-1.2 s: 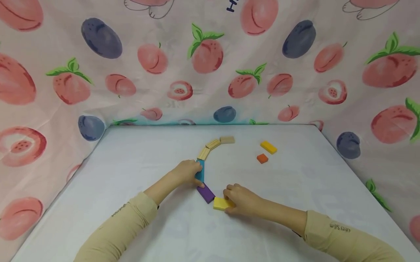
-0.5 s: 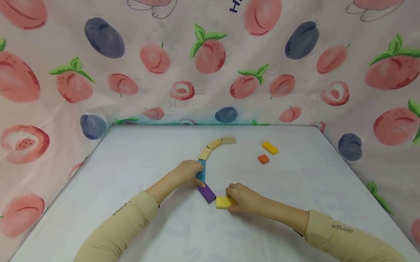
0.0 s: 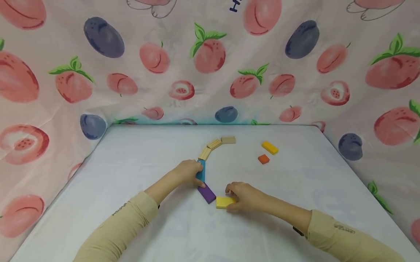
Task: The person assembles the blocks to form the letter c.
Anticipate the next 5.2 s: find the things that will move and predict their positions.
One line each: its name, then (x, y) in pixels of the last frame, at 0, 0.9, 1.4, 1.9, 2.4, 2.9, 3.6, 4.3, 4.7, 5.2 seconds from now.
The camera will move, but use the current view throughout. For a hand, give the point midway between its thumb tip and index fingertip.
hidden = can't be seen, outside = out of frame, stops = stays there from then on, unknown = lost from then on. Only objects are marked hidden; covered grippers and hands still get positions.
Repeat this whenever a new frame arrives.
golden yellow rectangular block: (270, 148) (270, 148) (270, 148) (270, 147) (270, 147) (270, 148) (271, 148) (271, 150) (269, 155) (263, 165)
right hand: (228, 202) (260, 150) (271, 142) (272, 146) (272, 148) (272, 149) (272, 148) (272, 150) (269, 155) (265, 160)

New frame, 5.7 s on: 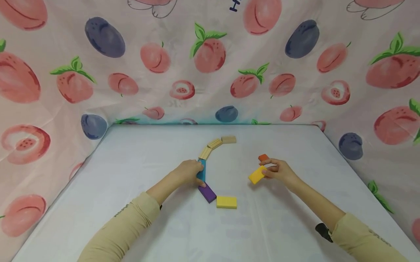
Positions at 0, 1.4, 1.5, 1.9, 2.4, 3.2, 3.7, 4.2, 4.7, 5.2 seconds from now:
golden yellow rectangular block: (259, 174) (251, 195) (251, 194) (250, 197) (248, 198) stops
right hand: (262, 168) (254, 192) (254, 193) (254, 197) (251, 197) (250, 198) (250, 200) (250, 200) (249, 198) (253, 182)

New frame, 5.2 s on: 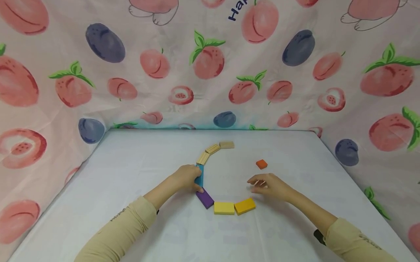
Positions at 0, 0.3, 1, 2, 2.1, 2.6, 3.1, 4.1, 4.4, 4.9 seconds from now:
small red-orange block: (262, 164) (262, 164) (262, 164) (261, 164) (261, 163) (262, 164) (263, 165) (262, 172) (260, 178) (260, 188)
right hand: (251, 187) (257, 177) (266, 160) (263, 162) (263, 163) (263, 164) (264, 164) (261, 172) (259, 179) (259, 187)

